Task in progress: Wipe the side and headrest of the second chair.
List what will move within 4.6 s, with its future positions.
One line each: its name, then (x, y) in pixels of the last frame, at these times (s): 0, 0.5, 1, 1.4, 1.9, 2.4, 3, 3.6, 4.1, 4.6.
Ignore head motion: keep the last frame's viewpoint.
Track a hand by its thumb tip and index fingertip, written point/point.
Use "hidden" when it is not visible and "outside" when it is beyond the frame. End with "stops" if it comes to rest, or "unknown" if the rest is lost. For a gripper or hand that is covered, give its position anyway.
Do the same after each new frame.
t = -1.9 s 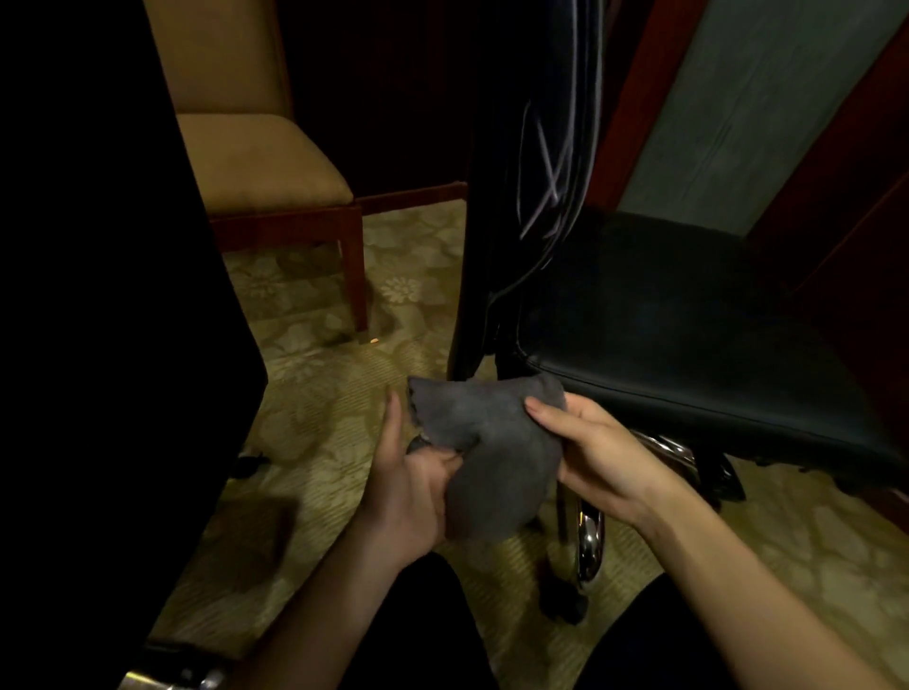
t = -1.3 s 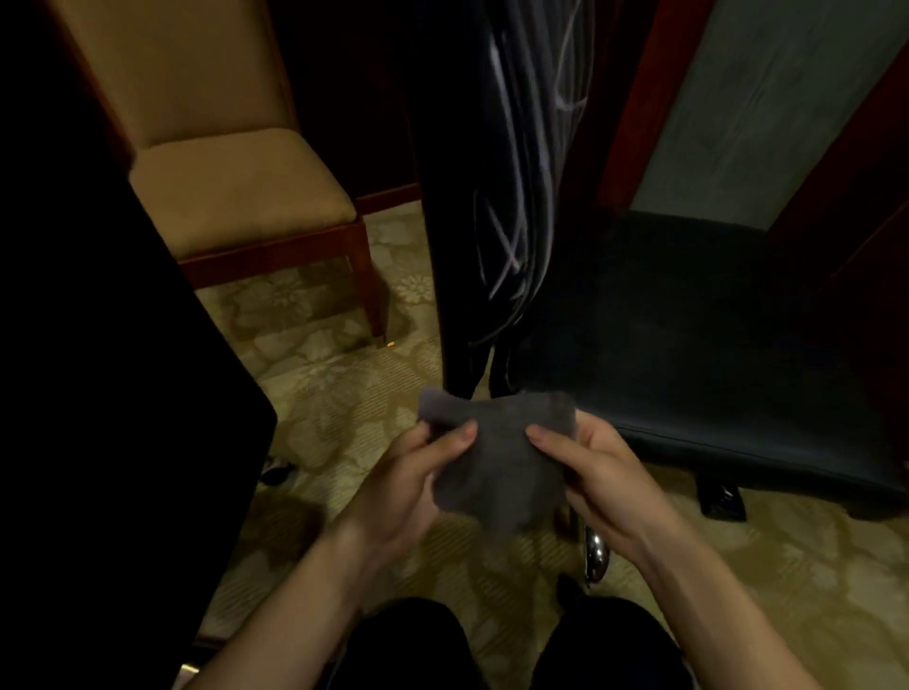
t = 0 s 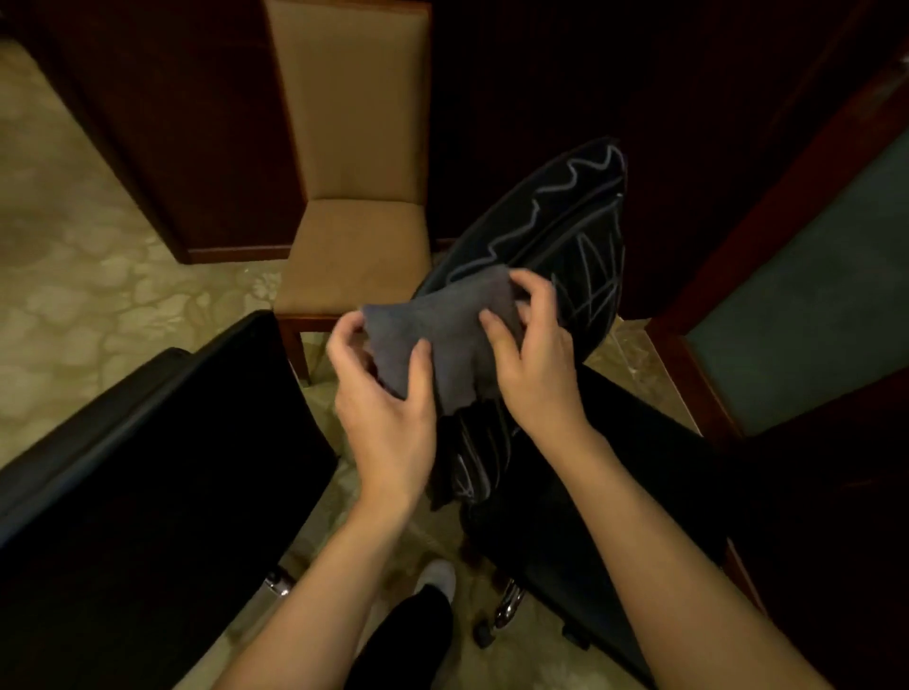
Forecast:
grey cleaning cloth: (442, 336) (418, 301) (480, 225) (532, 174) (615, 150) (708, 148) (907, 207) (742, 152) (755, 150) outside
black swivel chair with chalk marks: (547, 391) (543, 394) (526, 400) (532, 383) (555, 362) (599, 375) (614, 389) (620, 382) (626, 391) (613, 387)
left hand: (420, 337)/(365, 311) (414, 292)/(393, 288) (474, 215)/(453, 213) (524, 151)/(504, 152) (607, 134)/(599, 123) (700, 130)/(699, 116) (905, 184)/(903, 178) (739, 131)/(734, 125) (749, 131)/(745, 127) outside
right hand: (487, 310)/(501, 269) (429, 270)/(426, 242) (490, 201)/(482, 201) (536, 149)/(530, 147) (632, 125)/(627, 125) (724, 134)/(726, 134) outside (767, 134)/(766, 132) (787, 136)/(777, 130) outside

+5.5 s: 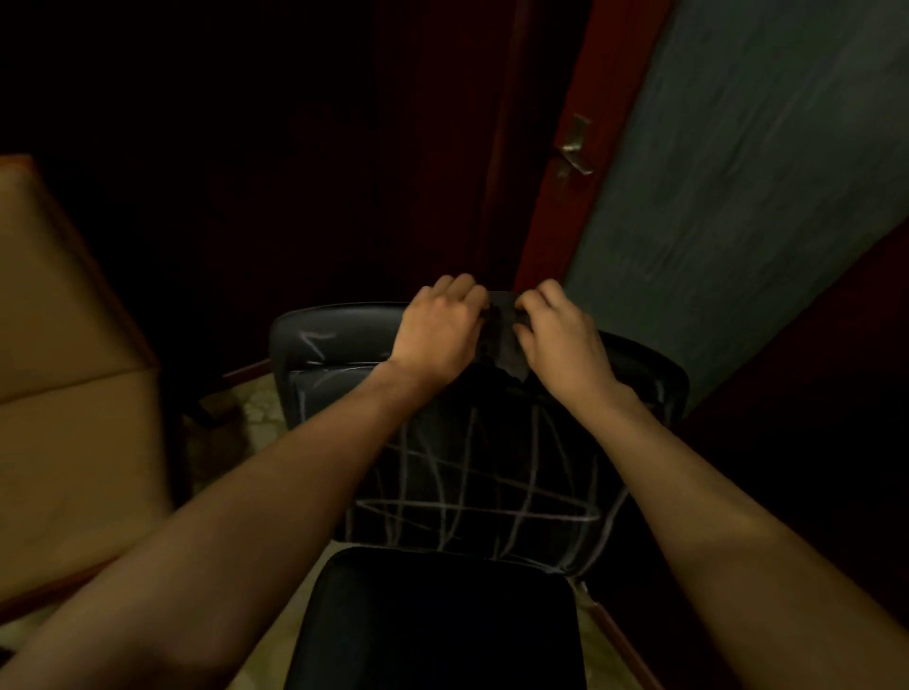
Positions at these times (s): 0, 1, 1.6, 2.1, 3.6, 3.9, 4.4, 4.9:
grey cleaning cloth: (501, 330) (480, 326) (774, 448) (798, 500) outside outside outside outside
black swivel chair with chalk marks: (462, 512) (482, 515) (478, 513) (480, 523) (558, 630) (569, 626) stops
left hand: (475, 319)/(477, 307) (452, 327)/(454, 313) (763, 414)/(770, 401) (807, 465)/(821, 452) outside outside outside outside
right hand: (521, 326)/(525, 311) (511, 341)/(505, 316) (787, 450)/(787, 430) (797, 497)/(796, 496) outside outside outside outside

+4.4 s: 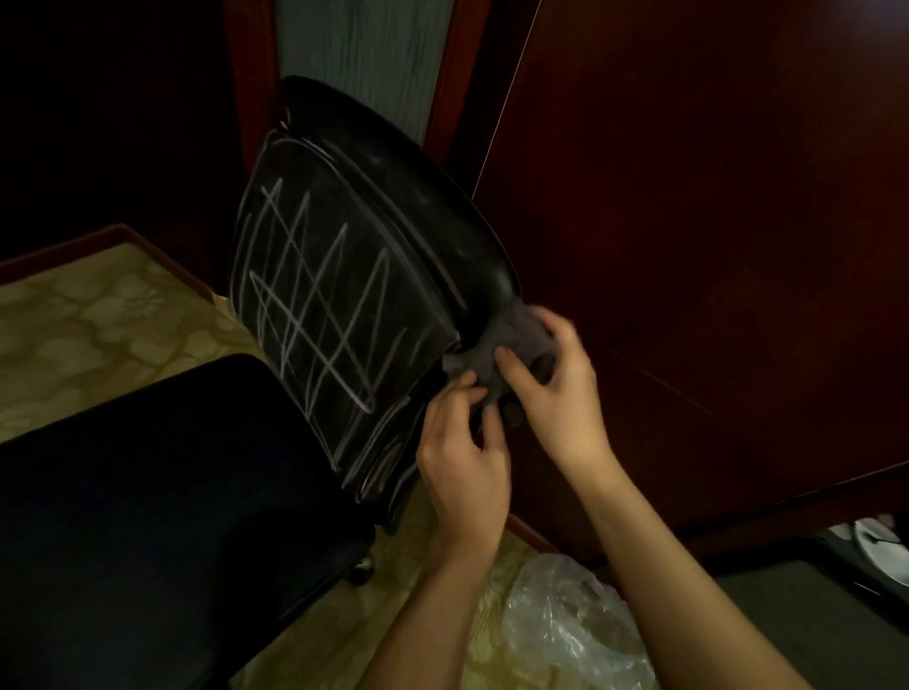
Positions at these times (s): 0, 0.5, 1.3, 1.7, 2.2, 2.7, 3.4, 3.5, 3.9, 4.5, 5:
grey cleaning cloth: (503, 350) (465, 373) (447, 441) (436, 430) (429, 446) (405, 476) (391, 498) (392, 497) (391, 496) (391, 487) (381, 493)
left hand: (486, 408)/(479, 395) (451, 419)/(444, 409) (435, 465)/(428, 459) (430, 459)/(423, 452) (421, 481)/(419, 468) (411, 501)/(406, 499) (387, 528)/(388, 518) (388, 527)/(388, 515) (385, 510)/(382, 505) (384, 501)/(380, 497) (370, 502)/(368, 501)
right hand: (501, 354)/(523, 310) (459, 372)/(466, 357) (448, 434)/(467, 430) (446, 417)/(475, 408) (439, 430)/(456, 422) (416, 468)/(423, 472) (400, 489)/(406, 486) (403, 487)/(410, 484) (400, 486)/(405, 486) (401, 476)/(406, 477) (392, 481)/(400, 488)

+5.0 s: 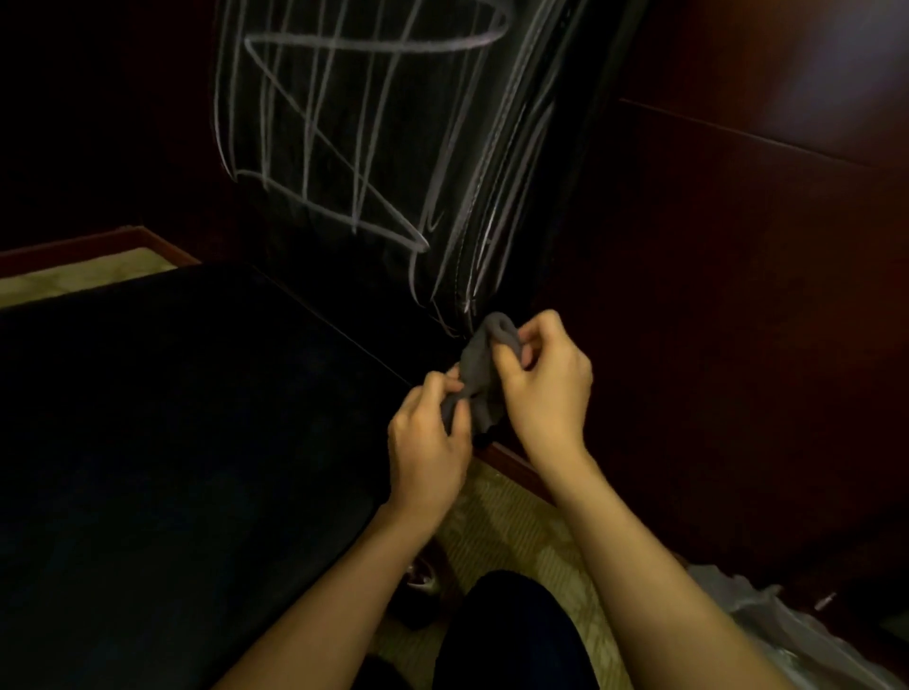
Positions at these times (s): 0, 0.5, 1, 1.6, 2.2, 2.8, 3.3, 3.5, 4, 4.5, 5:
grey cleaning cloth: (483, 370) (472, 383) (473, 385) (498, 353) (453, 357) (405, 363) (424, 299) (423, 298) (379, 276) (392, 260) (336, 241)
black swivel chair with chalk marks: (341, 242) (341, 242) (341, 242) (341, 242) (341, 242) (341, 242) (317, 219) (315, 223) (298, 215) (272, 207) (203, 200)
left hand: (462, 400)/(461, 389) (450, 411)/(454, 402) (455, 408)/(455, 400) (470, 377)/(472, 361) (440, 372)/(434, 362) (377, 349)/(379, 327) (399, 297)/(370, 296) (408, 300)/(418, 310) (359, 270)/(362, 278) (366, 260)/(374, 254) (313, 239)/(326, 259)
right hand: (503, 342)/(520, 345) (497, 354)/(514, 359) (500, 351)/(517, 358) (525, 325)/(540, 329) (483, 338)/(491, 341) (445, 350)/(456, 356) (451, 322)/(478, 322) (440, 312)/(443, 314) (402, 287)/(395, 278) (411, 264)/(409, 254) (370, 239)/(376, 237)

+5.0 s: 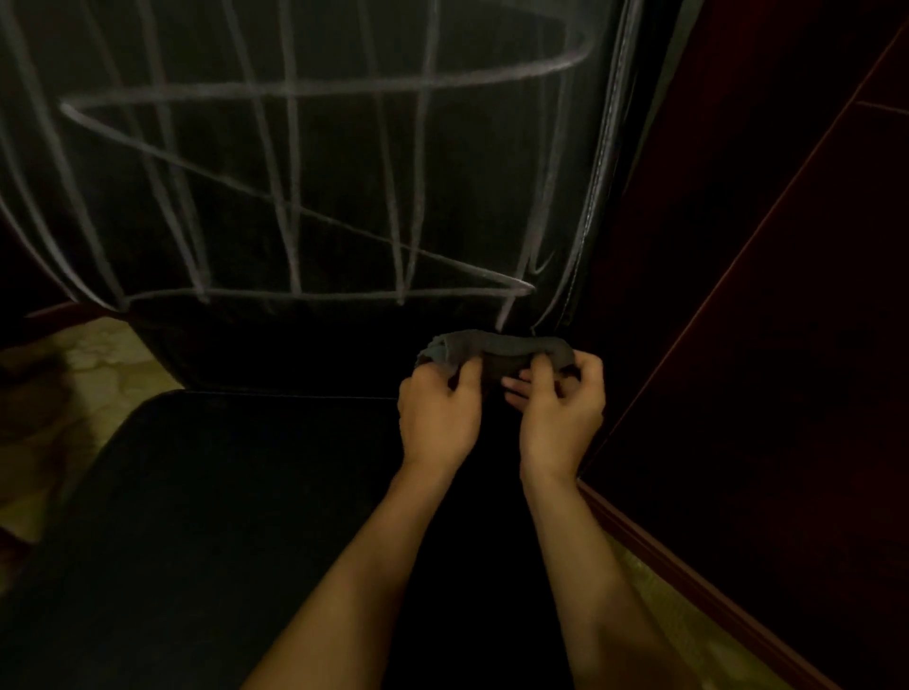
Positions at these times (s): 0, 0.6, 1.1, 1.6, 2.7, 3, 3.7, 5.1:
grey cleaning cloth: (498, 356) (463, 334) (419, 318) (274, 321) (355, 313) (480, 313) (413, 354) hidden
black swivel chair with chalk marks: (341, 292) (309, 281) (302, 276) (278, 277) (268, 270) (263, 279) (187, 364) hidden
left hand: (470, 354)/(484, 377) (436, 333)/(444, 324) (399, 326)/(402, 311) (251, 335)/(257, 319) (329, 326)/(331, 313) (449, 324)/(450, 314) (367, 343)/(332, 354) unknown
right hand: (544, 356)/(552, 351) (502, 332)/(508, 326) (460, 315)/(479, 309) (312, 314)/(332, 306) (403, 314)/(413, 312) (516, 308)/(531, 311) (467, 347)/(489, 351) unknown

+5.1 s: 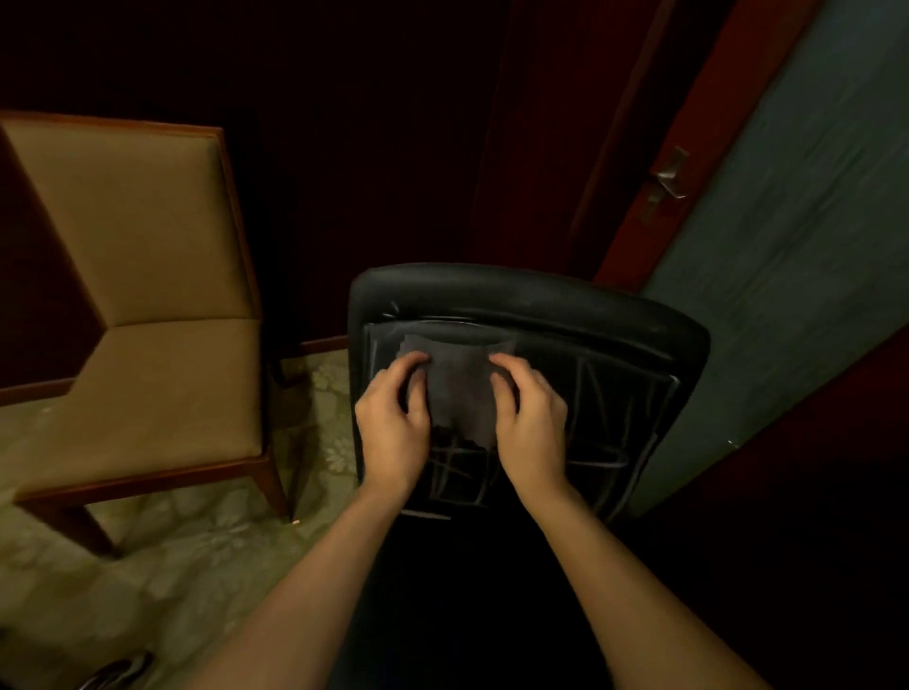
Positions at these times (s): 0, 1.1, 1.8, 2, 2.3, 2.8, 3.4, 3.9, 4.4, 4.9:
grey cleaning cloth: (459, 387) (444, 327) (455, 327) (545, 336) (644, 372) (544, 315) (627, 327) (711, 403) (591, 352) (511, 333)
black swivel chair with chalk marks: (504, 477) (510, 424) (526, 430) (551, 439) (563, 447) (546, 446) (564, 439) (580, 449) (539, 446) (519, 437)
left hand: (417, 374)/(422, 353) (422, 334)/(425, 316) (434, 330)/(438, 314) (521, 338)/(528, 325) (620, 366)/(624, 356) (527, 314)/(523, 306) (608, 326)/(599, 314) (686, 397)/(693, 391) (567, 356)/(574, 342) (487, 340)/(495, 322)
right hand: (497, 377)/(491, 364) (468, 339)/(468, 324) (478, 348)/(482, 330) (567, 350)/(567, 340) (668, 386)/(667, 375) (571, 316)/(577, 303) (651, 340)/(661, 327) (726, 417)/(728, 407) (617, 357)/(617, 348) (534, 364)/(534, 340)

